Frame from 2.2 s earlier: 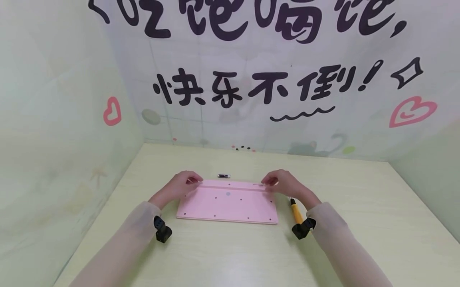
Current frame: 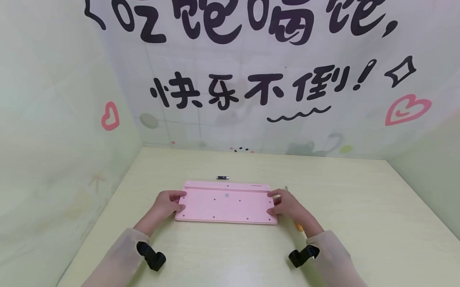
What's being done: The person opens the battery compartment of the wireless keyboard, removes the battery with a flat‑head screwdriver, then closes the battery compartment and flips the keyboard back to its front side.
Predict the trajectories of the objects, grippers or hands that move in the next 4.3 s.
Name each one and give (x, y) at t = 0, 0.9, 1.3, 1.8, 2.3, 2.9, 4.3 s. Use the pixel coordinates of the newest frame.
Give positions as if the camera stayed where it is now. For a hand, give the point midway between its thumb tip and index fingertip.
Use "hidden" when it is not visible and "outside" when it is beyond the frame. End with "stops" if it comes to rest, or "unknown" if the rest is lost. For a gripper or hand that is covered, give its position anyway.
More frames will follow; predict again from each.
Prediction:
pink wireless keyboard: (226, 203) (227, 200) (226, 197) (226, 193) (226, 190) (223, 188) (217, 177)
left hand: (185, 201) (183, 200) (183, 193) (181, 188) (183, 185) (184, 180) (184, 148)
right hand: (269, 205) (270, 200) (270, 197) (271, 196) (270, 193) (265, 192) (254, 195)

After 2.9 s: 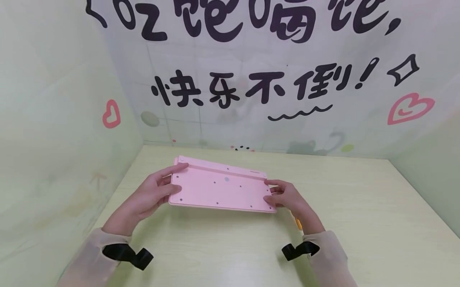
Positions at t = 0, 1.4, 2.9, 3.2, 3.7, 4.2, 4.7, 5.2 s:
pink wireless keyboard: (224, 187) (218, 175) (215, 170) (216, 165) (224, 161) (233, 160) (241, 159) (249, 156)
left hand: (185, 179) (185, 146) (200, 137) (209, 134) (231, 126) (253, 123) (253, 121) (243, 138)
right hand: (266, 191) (254, 194) (223, 196) (225, 190) (232, 183) (239, 175) (245, 173) (252, 168)

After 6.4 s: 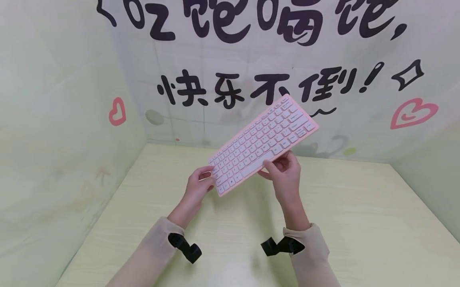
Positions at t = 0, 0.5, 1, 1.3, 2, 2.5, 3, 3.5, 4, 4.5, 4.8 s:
pink wireless keyboard: (262, 145) (262, 145) (259, 149) (257, 152) (247, 155) (239, 160) (231, 166) (233, 172) (232, 184) (231, 195) (232, 198)
left hand: (215, 174) (213, 173) (210, 173) (208, 175) (195, 175) (185, 174) (178, 172) (180, 172) (182, 178) (184, 186) (186, 190)
right hand: (270, 156) (270, 155) (270, 157) (268, 159) (273, 160) (285, 158) (287, 160) (286, 168) (282, 184) (279, 197) (279, 202)

